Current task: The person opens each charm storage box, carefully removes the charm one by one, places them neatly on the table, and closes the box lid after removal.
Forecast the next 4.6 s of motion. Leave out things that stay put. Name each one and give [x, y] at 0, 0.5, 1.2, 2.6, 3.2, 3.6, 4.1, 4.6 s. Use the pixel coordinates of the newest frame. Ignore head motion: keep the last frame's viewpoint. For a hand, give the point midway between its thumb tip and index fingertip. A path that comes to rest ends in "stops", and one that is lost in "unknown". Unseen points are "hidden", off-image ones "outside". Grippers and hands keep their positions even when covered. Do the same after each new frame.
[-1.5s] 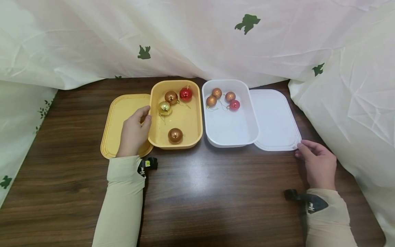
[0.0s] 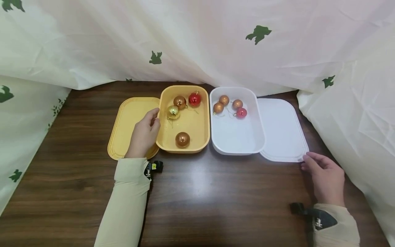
right hand: [311, 156] [311, 155] [312, 152] [226, 133] [197, 133] [183, 133] [178, 135] [177, 138]

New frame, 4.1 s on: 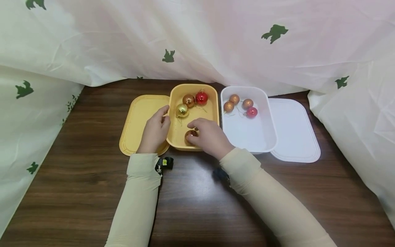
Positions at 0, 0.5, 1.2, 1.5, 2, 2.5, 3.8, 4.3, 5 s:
shiny bronze ball ornament: [191, 137] [190, 137] [186, 135] [186, 141] [184, 154] [181, 164] [183, 162] stops
right hand: [190, 133] [189, 135] [187, 135] [188, 142] [186, 155] [183, 166] [187, 163] stops

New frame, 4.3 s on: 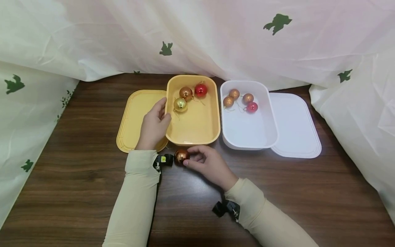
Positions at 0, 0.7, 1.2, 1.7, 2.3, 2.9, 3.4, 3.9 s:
right hand: [187, 159] [187, 161] [187, 160] [190, 157] [190, 157] [190, 156] [190, 156] [194, 150]

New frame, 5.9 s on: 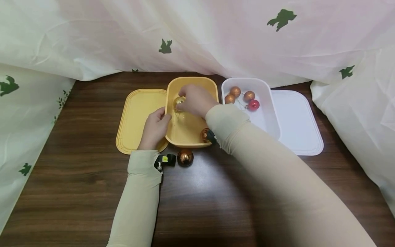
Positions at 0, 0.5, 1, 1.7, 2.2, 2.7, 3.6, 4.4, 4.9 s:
shiny gold ball ornament: [180, 104] [180, 107] [179, 106] [178, 105] [178, 104] [179, 102] [183, 96] [185, 108] [188, 122]
right hand: [180, 100] [179, 97] [178, 103] [177, 105] [177, 103] [178, 101] [181, 94] [184, 108] [189, 122]

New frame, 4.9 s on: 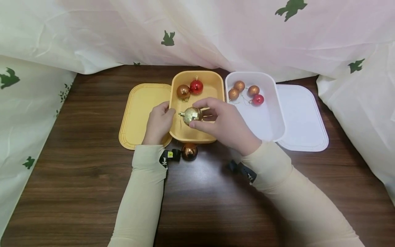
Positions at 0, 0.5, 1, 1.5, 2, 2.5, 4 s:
shiny gold ball ornament: [192, 117] [200, 130] [206, 151] [210, 159] [210, 157] [210, 154] [207, 152]
right hand: [193, 116] [204, 131] [211, 154] [216, 161] [214, 159] [213, 155] [222, 129]

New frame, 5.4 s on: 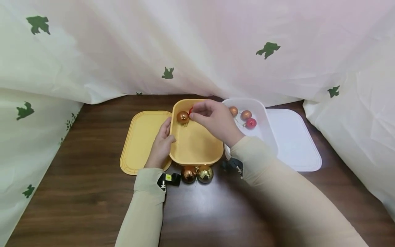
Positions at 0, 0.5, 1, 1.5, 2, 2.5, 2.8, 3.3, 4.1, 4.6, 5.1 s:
shiny bronze ball ornament: [183, 117] [183, 117] [183, 117] [182, 118] [182, 120] [184, 116] [184, 113] [187, 117] [203, 144] [220, 166] [222, 173]
right hand: [193, 112] [181, 99] [180, 105] [181, 116] [181, 120] [185, 114] [185, 110] [189, 116] [207, 146] [224, 169] [226, 177]

